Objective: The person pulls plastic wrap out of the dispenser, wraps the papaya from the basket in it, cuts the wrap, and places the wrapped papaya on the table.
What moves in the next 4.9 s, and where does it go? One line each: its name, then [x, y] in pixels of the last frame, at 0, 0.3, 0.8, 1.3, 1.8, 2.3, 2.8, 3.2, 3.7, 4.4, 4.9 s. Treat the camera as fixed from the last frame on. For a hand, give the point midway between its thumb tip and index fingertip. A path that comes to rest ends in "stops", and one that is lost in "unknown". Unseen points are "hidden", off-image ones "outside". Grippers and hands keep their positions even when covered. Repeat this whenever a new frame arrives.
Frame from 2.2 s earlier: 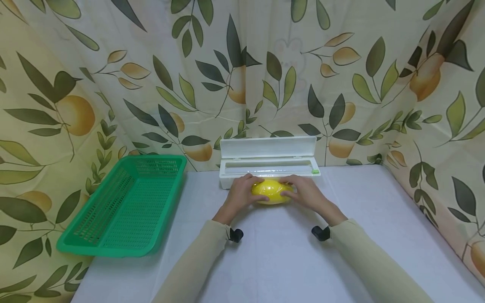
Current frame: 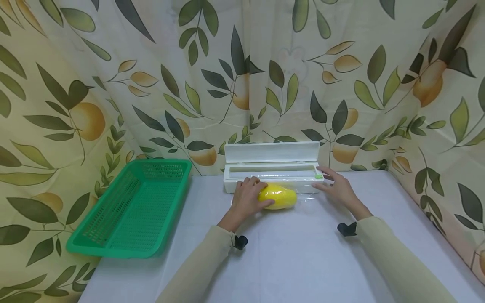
small green cutter slider: [319, 177] [319, 177] [319, 177] [318, 176] [319, 177] [318, 177] [316, 177] [307, 176] [264, 177] [235, 178] [227, 179]
left hand: [279, 193] [286, 188] [316, 178] [329, 176] [329, 177] [328, 178] [325, 178] [314, 177] [276, 179] [245, 178] [235, 178]

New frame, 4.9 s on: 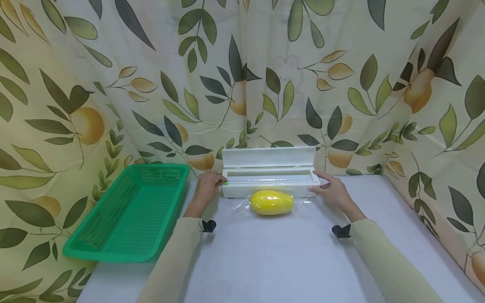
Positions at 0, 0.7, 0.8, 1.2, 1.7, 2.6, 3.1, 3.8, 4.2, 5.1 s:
clear plastic wrap sheet: [271, 199] [271, 199] [271, 199] [270, 199] [271, 200] [273, 204] [273, 207] [274, 211] [271, 202] [271, 201]
left hand: [232, 181] [235, 182] [238, 183] [241, 184] [239, 185] [241, 193] [240, 208] [240, 208] [240, 196] [241, 196]
right hand: [320, 179] [319, 180] [318, 181] [318, 184] [318, 184] [322, 188] [323, 203] [322, 209] [320, 202] [314, 196]

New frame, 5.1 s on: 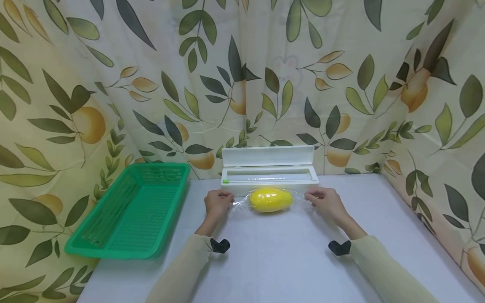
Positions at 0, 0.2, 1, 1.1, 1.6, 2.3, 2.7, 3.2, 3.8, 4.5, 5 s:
yellow papaya: [271, 199] [271, 200] [271, 200] [271, 200] [272, 207] [272, 210] stops
clear plastic wrap sheet: [271, 199] [271, 200] [271, 200] [271, 200] [272, 207] [272, 209] [273, 210] [272, 210] [272, 210] [272, 208] [274, 213]
left hand: [241, 194] [240, 195] [241, 192] [240, 192] [240, 200] [240, 205] [239, 200] [237, 201] [247, 202] [276, 211] [275, 211]
right hand: [313, 195] [315, 196] [316, 197] [316, 198] [319, 204] [317, 208] [319, 207] [323, 202] [312, 191] [280, 197] [281, 202]

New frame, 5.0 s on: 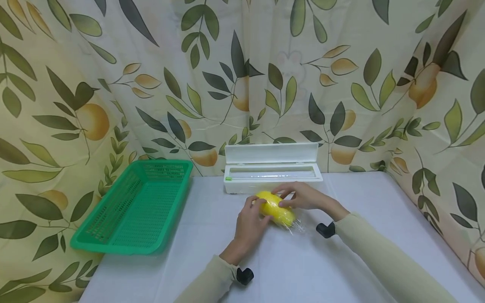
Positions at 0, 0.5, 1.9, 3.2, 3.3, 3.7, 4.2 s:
yellow papaya: [275, 209] [271, 220] stops
clear plastic wrap sheet: [277, 210] [271, 224] [269, 222] stops
left hand: [277, 209] [270, 216] [272, 240] [275, 231] [273, 228] [271, 221] [273, 222]
right hand: [284, 200] [286, 216] [290, 249] [289, 227] [288, 223] stops

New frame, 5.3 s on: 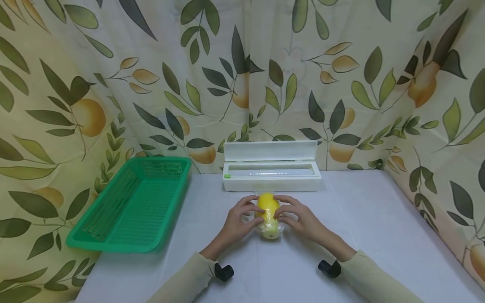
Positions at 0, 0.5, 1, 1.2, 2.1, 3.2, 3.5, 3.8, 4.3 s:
left hand: [273, 215] [274, 212] [274, 213] [273, 214] [275, 210] [278, 206] [281, 205] [286, 208] [281, 210]
right hand: [285, 219] [286, 219] [285, 219] [284, 219] [284, 215] [290, 202] [297, 198] [300, 197] [305, 192]

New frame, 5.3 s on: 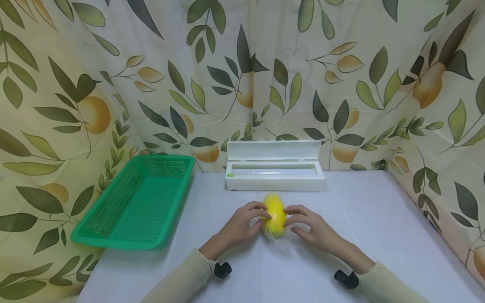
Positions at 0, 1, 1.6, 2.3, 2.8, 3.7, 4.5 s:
right hand: [296, 229] [290, 231] [288, 219] [284, 213] [287, 217] [287, 222] [286, 217]

